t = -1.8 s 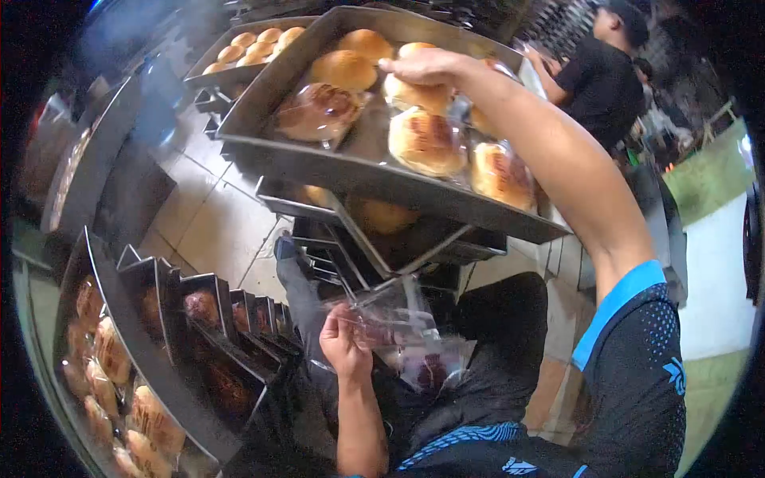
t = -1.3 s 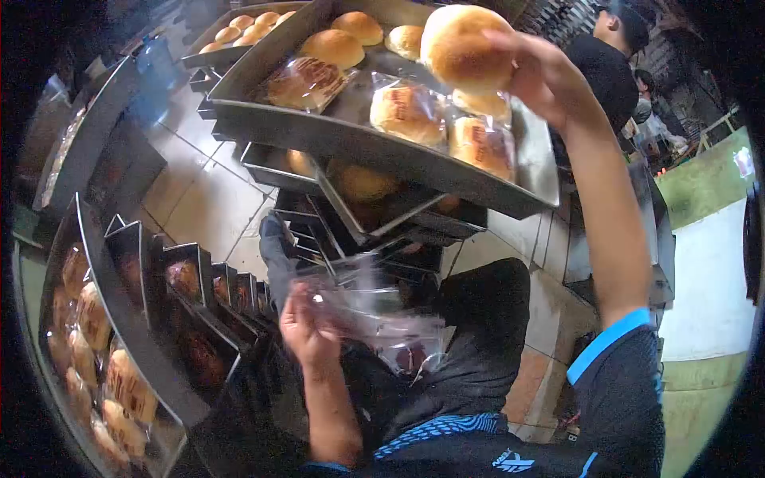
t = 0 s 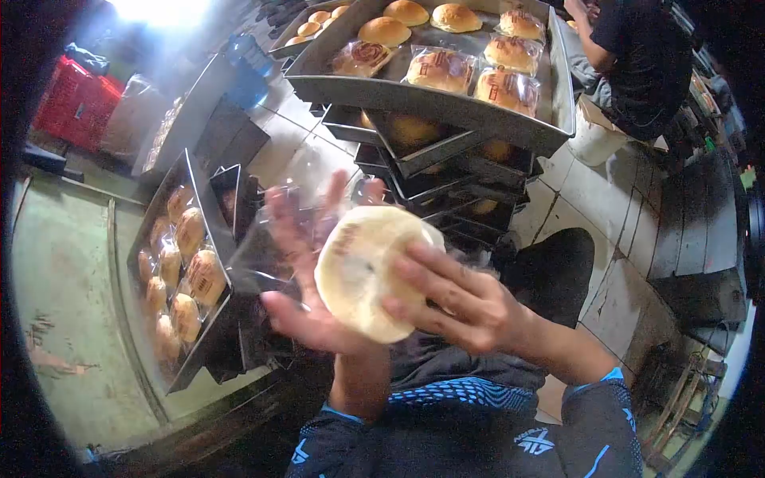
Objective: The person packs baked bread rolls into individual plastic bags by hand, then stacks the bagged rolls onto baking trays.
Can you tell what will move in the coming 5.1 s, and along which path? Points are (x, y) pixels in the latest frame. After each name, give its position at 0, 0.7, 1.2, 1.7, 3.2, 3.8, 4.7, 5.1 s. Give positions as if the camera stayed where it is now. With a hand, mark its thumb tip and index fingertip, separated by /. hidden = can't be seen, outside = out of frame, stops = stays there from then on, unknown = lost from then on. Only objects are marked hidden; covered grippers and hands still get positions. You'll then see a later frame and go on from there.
golden bread roll: (377, 272) (370, 223) (422, 284) (371, 263) (437, 34) stops
clear printed plastic bag: (293, 245) (372, 234) (421, 279) (375, 272) (437, 34) stops
clear printed plastic bag: hidden hidden hidden hidden hidden (482, 255) (409, 231) (408, 233)
left hand: (244, 299)/(280, 193) (329, 221)/(363, 196) (380, 278)/(384, 268) (346, 277)/(340, 274) (453, 275)/(453, 261) (445, 251)/(447, 246) (368, 217)/(374, 217) (373, 223)/(381, 220)
right hand: (427, 314)/(391, 295) (445, 387)/(443, 381) (432, 252)/(432, 246) (394, 254)/(398, 250) (450, 165)/(445, 156) (530, 223)/(529, 220) (430, 8)/(445, 7) (437, 3)/(449, 3)

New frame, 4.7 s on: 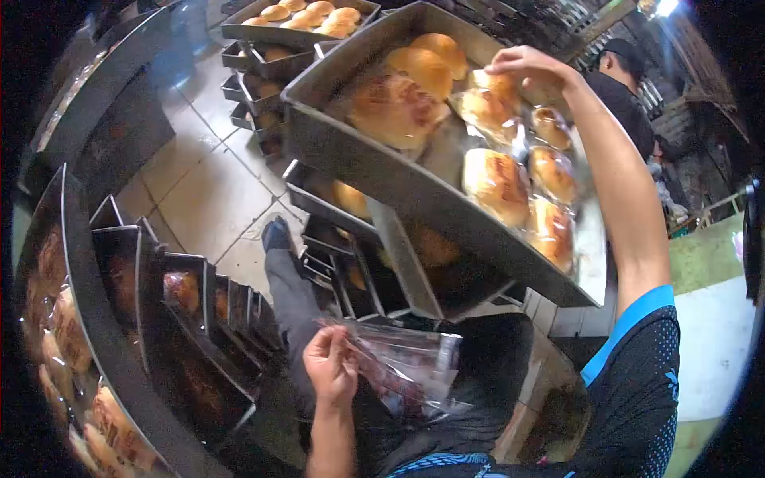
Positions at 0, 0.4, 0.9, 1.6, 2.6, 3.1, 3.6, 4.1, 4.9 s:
golden bread roll: (494, 84) (488, 88) (606, 170) (417, 384) (407, 407) (339, 385) (343, 397) (345, 384) (497, 86)
clear printed plastic bag: (394, 358) (376, 344) (344, 338) (369, 347) (382, 383) (332, 381) (339, 394) (340, 380) (497, 86)
left hand: (336, 333)/(340, 332) (343, 343)/(349, 336) (332, 362)/(335, 348) (479, 452)/(444, 394) (409, 443)/(405, 408) (333, 426)/(325, 421) (329, 439)/(330, 438) (297, 415)/(303, 398) (426, 388)/(411, 386)
right hand: (487, 71)/(493, 74) (479, 60)/(483, 63) (667, 224)/(635, 184) (484, 456)/(494, 451) (477, 416)/(478, 408) (404, 403)/(407, 394) (394, 399)/(397, 412) (407, 449)/(388, 399) (441, 393)/(438, 386)

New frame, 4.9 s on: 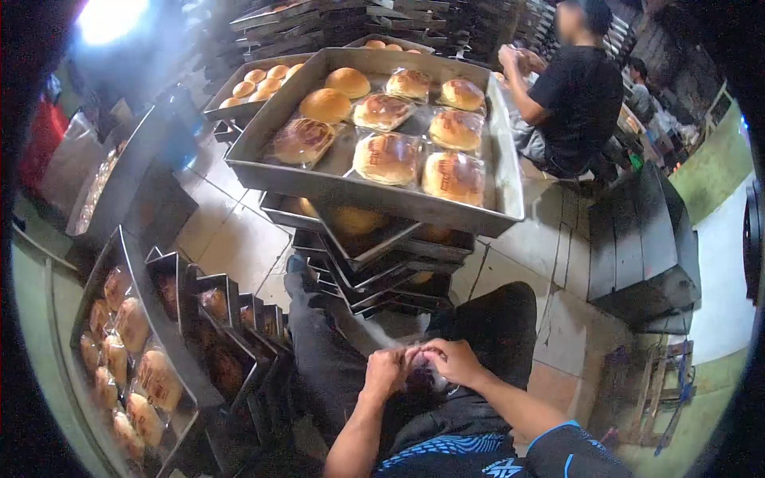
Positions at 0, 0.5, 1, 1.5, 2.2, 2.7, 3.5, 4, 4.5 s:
golden bread roll: (347, 82) (347, 82) (357, 82) (423, 71) (352, 331) (329, 327) (323, 342) (331, 345) (330, 367)
clear printed plastic bag: (417, 362) (391, 319) (356, 323) (332, 325) (341, 315) (322, 322) (327, 347) (336, 346) (330, 366)
left hand: (416, 356)/(404, 357) (352, 303)/(356, 304) (303, 299)/(310, 298) (289, 304)/(293, 298) (338, 356)/(339, 316) (308, 336)/(327, 306) (304, 368)/(298, 363) (294, 358)/(301, 362) (295, 370)/(302, 374)
right hand: (426, 357)/(425, 351) (453, 329)/(444, 318) (322, 70)/(336, 69) (467, 31)/(410, 49) (397, 402)/(364, 375) (448, 469)/(442, 461) (362, 338)/(362, 335) (357, 313)/(366, 329) (350, 379)/(328, 354)

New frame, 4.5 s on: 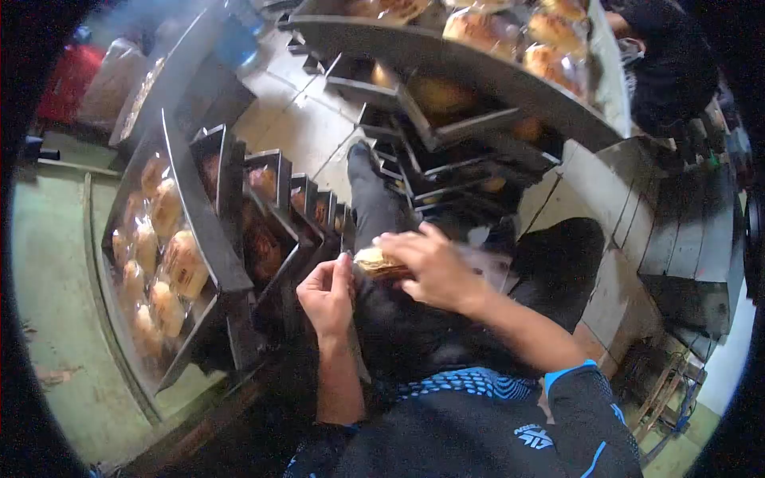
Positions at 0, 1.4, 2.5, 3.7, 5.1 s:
golden bread roll: (380, 261) outside stops
golden bread roll: outside outside (494, 34) (372, 218) (456, 292)
clear printed plastic bag: (380, 261) outside stops
clear printed plastic bag: hidden (500, 230) (365, 173) (376, 238) (453, 282)
left hand: (340, 259)/(348, 264) (457, 216)/(461, 211) (313, 183)/(321, 176) (327, 226)/(370, 185) (406, 274)/(435, 255)
right hand: (401, 278)/(382, 244) (557, 219)/(558, 210) (552, 42)/(507, 11) (515, 410)/(520, 407) (492, 286)/(504, 274)

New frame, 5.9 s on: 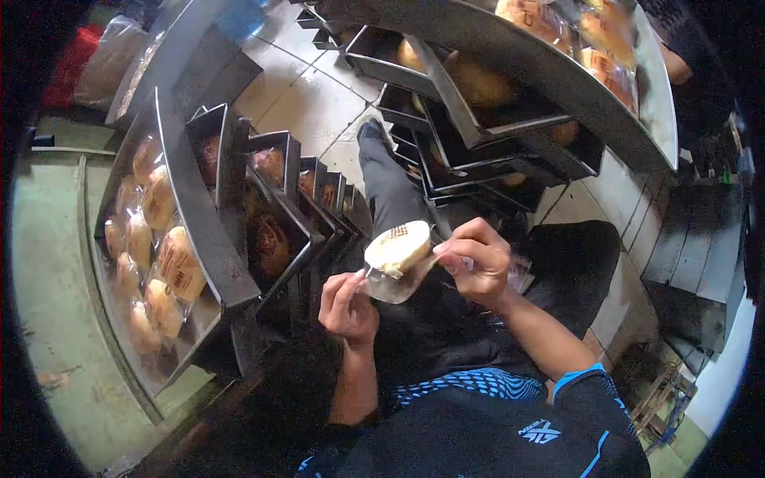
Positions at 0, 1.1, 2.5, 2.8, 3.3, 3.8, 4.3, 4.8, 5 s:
golden bread roll: outside outside (145, 201) (104, 265) (112, 247) stops
golden bread roll: outside outside (71, 216) (89, 276) (97, 252) stops
golden bread roll: outside outside (74, 344) (102, 343) (108, 325) stops
golden bread roll: (398, 247) (428, 248) (114, 337) (118, 329) stops
clear printed plastic bag: outside outside (145, 201) (104, 265) (112, 247) stops
clear printed plastic bag: outside outside (71, 216) (89, 276) (97, 252) stops
clear printed plastic bag: outside outside (74, 344) (102, 343) (108, 325) stops
clear printed plastic bag: (399, 259) (424, 248) (114, 337) (118, 329) stops
clear printed plastic bag: hidden hidden hidden hidden hidden hidden (503, 276) (514, 268) (525, 249)
metal baking tray: (526, 36) (526, 36) (159, 257) (129, 276) (129, 237) stops
left hand: (363, 275)/(359, 271) (338, 266)/(353, 258) (234, 465)/(232, 459) (177, 407)/(176, 388) (198, 452)/(173, 443) (482, 262)/(483, 248) (503, 257)/(494, 251) (509, 272)/(501, 245) (474, 232)/(478, 232)
right hand: (440, 255)/(447, 251) (451, 257)/(442, 173) (506, 5)/(398, 15) (133, 171)/(159, 112) (213, 258)/(201, 198) (506, 260)/(502, 248) (509, 267)/(509, 253) (539, 258)/(544, 250) (582, 247)/(583, 242)

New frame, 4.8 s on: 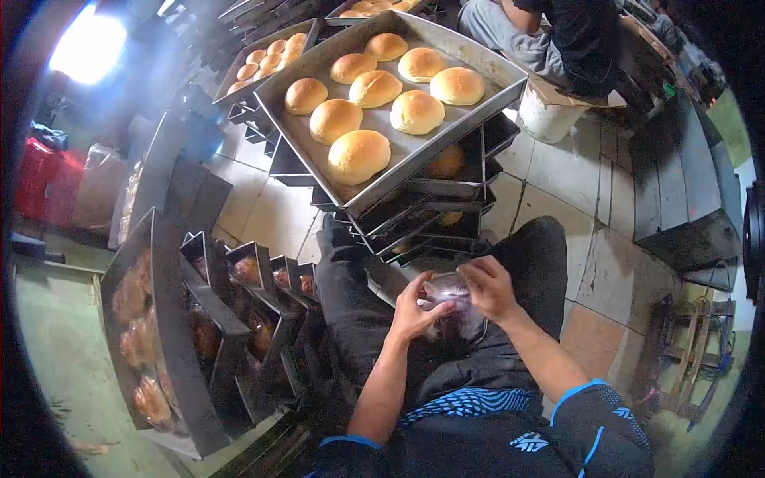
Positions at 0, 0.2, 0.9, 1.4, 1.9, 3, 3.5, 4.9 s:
golden bread roll: (359, 157) (359, 157) (338, 158) (326, 160) (368, 150) (358, 328) (326, 282) (338, 290)
clear printed plastic bag: (448, 294) (441, 275) (370, 282) (370, 290) (362, 292) (263, 320) (336, 292) (340, 298)
metal baking tray: (385, 105) (385, 105) (335, 66) (365, 108) (387, 102) stops
left hand: (447, 299)/(435, 279) (402, 277)/(407, 276) (328, 279)/(335, 276) (327, 282)/(334, 281) (325, 282)/(333, 280) (290, 390)/(281, 282) (291, 308)/(316, 259) (330, 302)/(327, 303)
right hand: (465, 277)/(464, 269) (483, 253)/(481, 249) (340, 35)/(348, 35) (394, 179)/(399, 165) (364, 121)/(376, 125) (412, 359)/(382, 356) (421, 362)/(398, 356) (337, 285)/(349, 281)

